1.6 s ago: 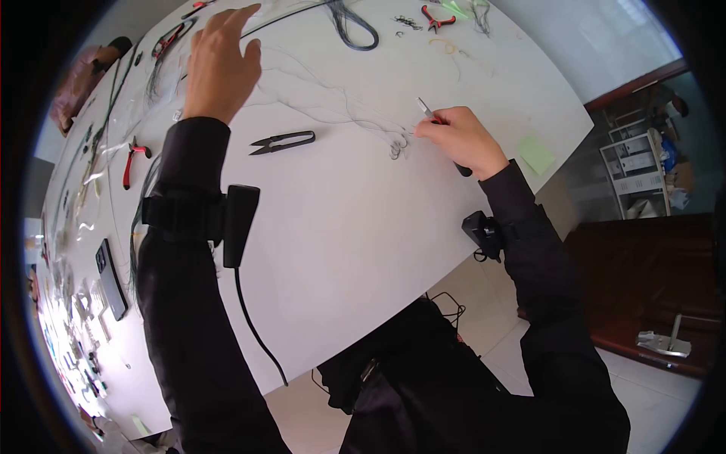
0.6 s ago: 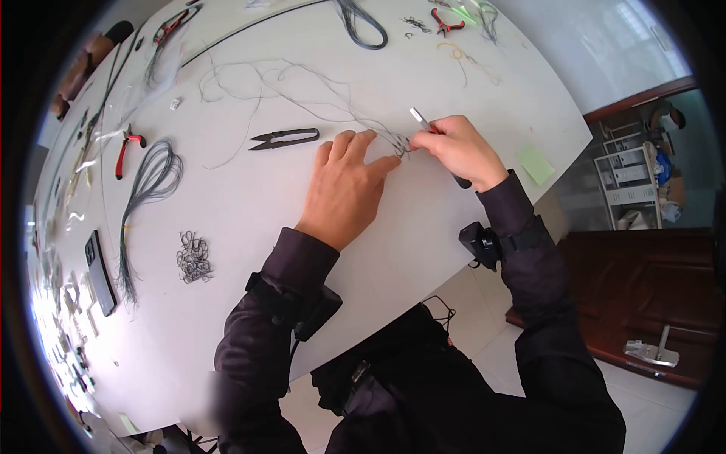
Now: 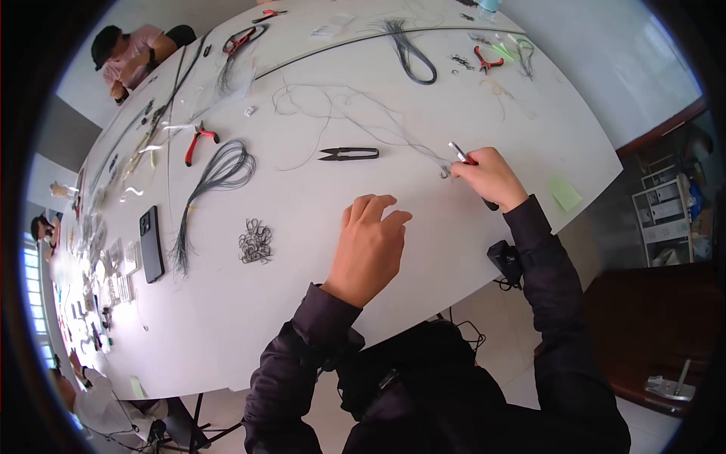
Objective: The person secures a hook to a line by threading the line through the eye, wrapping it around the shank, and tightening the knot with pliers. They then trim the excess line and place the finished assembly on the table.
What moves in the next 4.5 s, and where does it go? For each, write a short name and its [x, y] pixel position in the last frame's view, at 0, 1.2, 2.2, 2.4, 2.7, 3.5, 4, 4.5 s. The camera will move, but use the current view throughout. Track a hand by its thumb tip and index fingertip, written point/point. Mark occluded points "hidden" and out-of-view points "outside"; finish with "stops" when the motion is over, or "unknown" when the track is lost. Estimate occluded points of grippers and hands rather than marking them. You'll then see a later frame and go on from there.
red and black long-nose pliers: [468, 161] [376, 230] [392, 251] stops
small dark fishing hook: hidden hidden [229, 267] [240, 264] [248, 256] [230, 266] [233, 265] [225, 261]
single strand of gray line: hidden hidden hidden hidden hidden hidden [241, 182] [227, 176]
left hand: [395, 230]/[406, 217] [222, 276]/[222, 269] [218, 266]/[227, 259] [232, 266]/[238, 262] [242, 266]/[251, 263] [228, 268]/[238, 275] [230, 269]/[240, 275] [224, 266]/[235, 271]
right hand: [454, 171]/[469, 182] [364, 244]/[369, 227] [265, 232]/[269, 224] [268, 235]/[276, 228] [245, 250]/[257, 252] [243, 181]/[246, 177] [238, 179]/[247, 174] [219, 173]/[233, 163]

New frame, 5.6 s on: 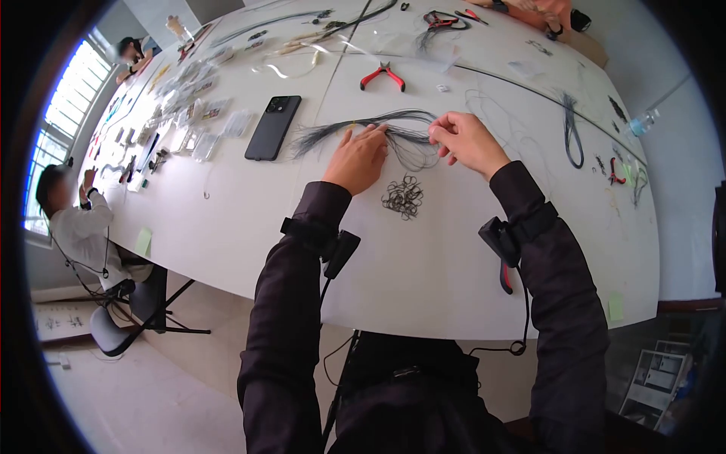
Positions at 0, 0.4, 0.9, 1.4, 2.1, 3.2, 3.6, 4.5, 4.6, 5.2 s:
small dark fishing hook: hidden hidden hidden hidden hidden [498, 349] [485, 327] [482, 287] [480, 285] [478, 280]
single strand of gray line: [430, 136] [434, 135] [442, 126] [557, 107] [617, 326] [507, 332] [515, 298] [486, 291] [487, 293] [477, 292]
left hand: [381, 148]/[380, 147] [377, 144]/[377, 123] [373, 141]/[375, 124] [371, 136]/[370, 130] [474, 304]/[476, 312] [498, 353]/[495, 356] [482, 322]/[480, 320] [477, 293]/[482, 293] [476, 291]/[480, 290] [473, 285]/[479, 285]
right hand: [431, 131]/[433, 136] [438, 137]/[438, 140] [448, 126]/[447, 134] [597, 101]/[583, 97] [630, 328]/[626, 326] [530, 310]/[509, 315] [519, 311]/[505, 315] [491, 307]/[484, 313] [490, 307]/[483, 308] [483, 303]/[470, 316]

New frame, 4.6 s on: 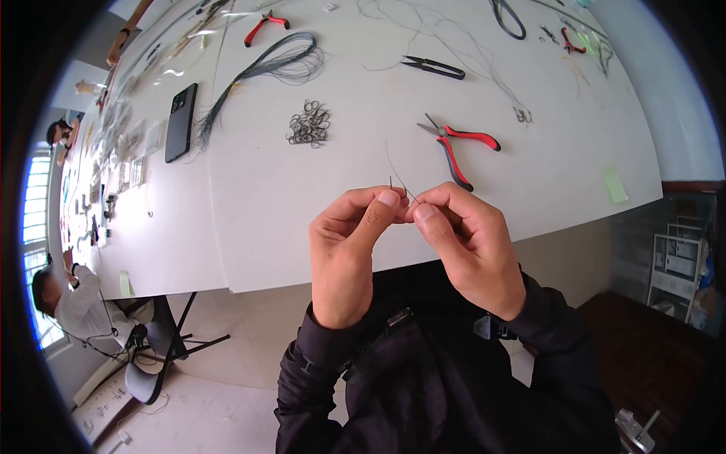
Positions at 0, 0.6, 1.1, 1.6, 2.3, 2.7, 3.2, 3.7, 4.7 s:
small dark fishing hook: [394, 187] [387, 181] [391, 184] [415, 193] [408, 179] [410, 182] [413, 186] [409, 182] [367, 163]
single strand of gray line: [411, 195] [394, 198] [395, 226] [421, 185] [416, 179] [417, 176] [417, 182] [415, 173] [398, 197]
left hand: [388, 196]/[400, 194] [380, 190]/[395, 188] [386, 186]/[392, 194] [408, 201]/[405, 199] [396, 182]/[395, 184] [400, 182]/[399, 185] [405, 185]/[403, 190] [403, 180]/[403, 186] [347, 169]/[369, 181]
right hand: [419, 212]/[415, 217] [406, 210]/[404, 232] [430, 186]/[430, 176] [431, 183]/[429, 182] [431, 180]/[431, 178] [428, 180]/[429, 171] [427, 182]/[427, 176] [430, 180]/[424, 163] [425, 189]/[426, 181]

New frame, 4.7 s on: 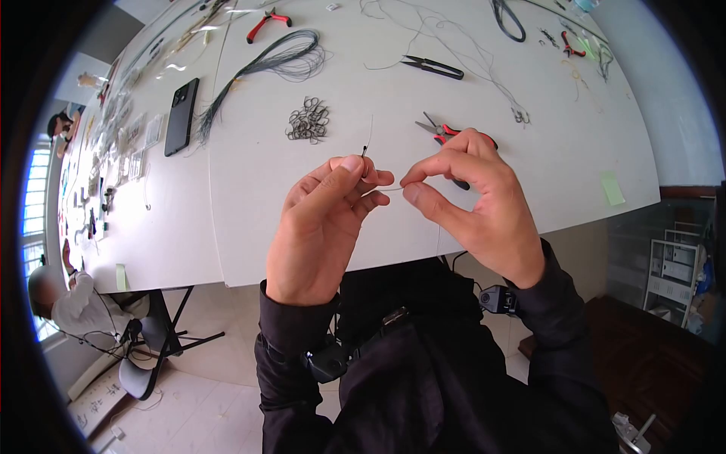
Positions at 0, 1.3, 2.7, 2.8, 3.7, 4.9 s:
small dark fishing hook: [364, 155] [261, 166] [381, 188] [373, 181] [365, 151] [361, 164]
single strand of gray line: [394, 190] [393, 170] [414, 184] [411, 185] [409, 190] [362, 123]
left hand: [344, 161]/[366, 173] [253, 171]/[268, 180] [372, 191]/[373, 187] [363, 173]/[372, 172] [352, 156]/[377, 156] [347, 162]/[357, 160]
right hand: [421, 183]/[422, 175] [572, 111]/[543, 90] [440, 184]/[438, 151] [407, 200]/[406, 167] [359, 188]/[372, 172] [385, 156]/[384, 130]

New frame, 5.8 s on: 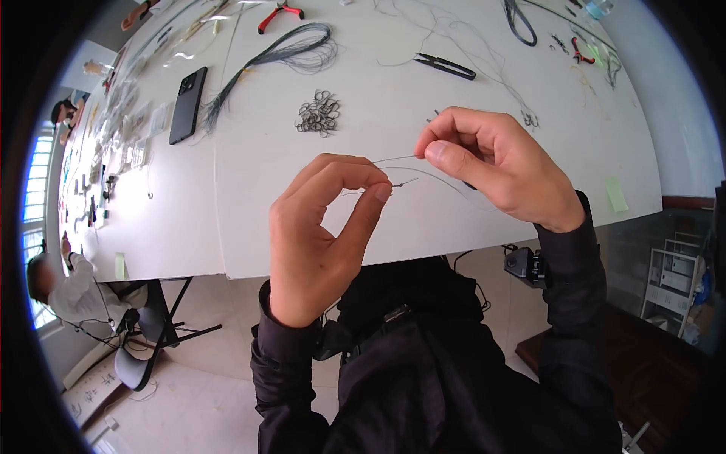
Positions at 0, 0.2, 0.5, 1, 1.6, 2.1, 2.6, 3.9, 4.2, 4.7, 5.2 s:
small dark fishing hook: [394, 186] [408, 189] [401, 183] [410, 180] [412, 181] [412, 190] [416, 199] [415, 188] [415, 190] [416, 194] [412, 186]
single strand of gray line: [408, 165] [405, 168] [421, 169] [415, 165] [418, 164] [415, 170] [419, 175] [427, 178] [426, 176] [425, 182] [428, 188]
left hand: [382, 191]/[378, 184] [392, 194]/[391, 188] [383, 186]/[381, 182] [393, 186]/[387, 180] [394, 189]/[394, 181] [394, 198]/[393, 192] [405, 192]/[402, 190] [399, 192]/[397, 189] [395, 195]/[396, 192] [398, 200]/[400, 193] [397, 188]/[397, 184]
right hand: [427, 156]/[424, 162] [420, 162]/[421, 165] [444, 161]/[443, 164] [438, 172]/[438, 170] [440, 176]/[435, 166] [441, 191]/[429, 177] [445, 187]/[442, 181] [449, 190]/[446, 169] [447, 182]/[449, 175] [437, 176]/[433, 176] [435, 175]/[428, 173]

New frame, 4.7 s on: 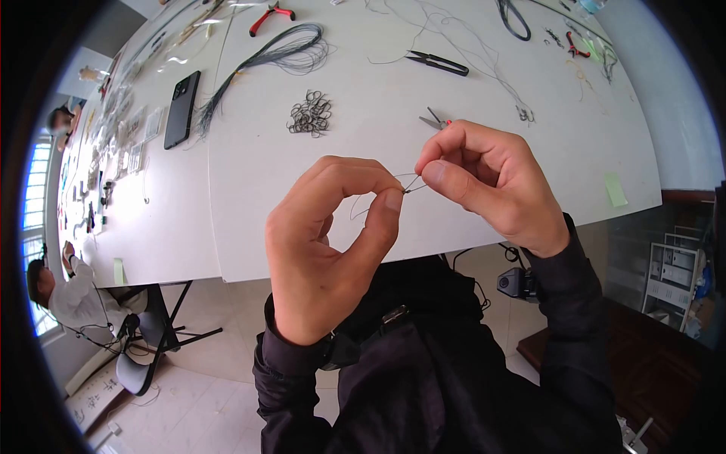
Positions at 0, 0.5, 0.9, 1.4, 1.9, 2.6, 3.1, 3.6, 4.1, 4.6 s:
small dark fishing hook: [405, 192] [400, 184] [397, 182] [396, 186] [404, 190] [383, 169] [394, 174] [416, 189] [417, 187] [407, 177]
single strand of gray line: [414, 179] [417, 185] [414, 183] [412, 188] [419, 181] [393, 176] [399, 173] [441, 199] [440, 221] [434, 225]
left hand: [387, 198]/[388, 191] [384, 186]/[385, 182] [379, 185]/[381, 178] [379, 184]/[383, 181] [389, 189]/[391, 189] [370, 173]/[367, 174] [378, 180]/[378, 175] [396, 191]/[397, 188] [397, 195]/[403, 190] [390, 187]/[391, 182]
right hand: [426, 173]/[423, 174] [423, 172]/[418, 170] [433, 165]/[429, 163] [435, 191]/[432, 185] [429, 168]/[426, 166] [405, 185]/[407, 177] [420, 173]/[411, 166] [419, 167]/[415, 169] [416, 168]/[411, 175] [411, 181]/[403, 186]

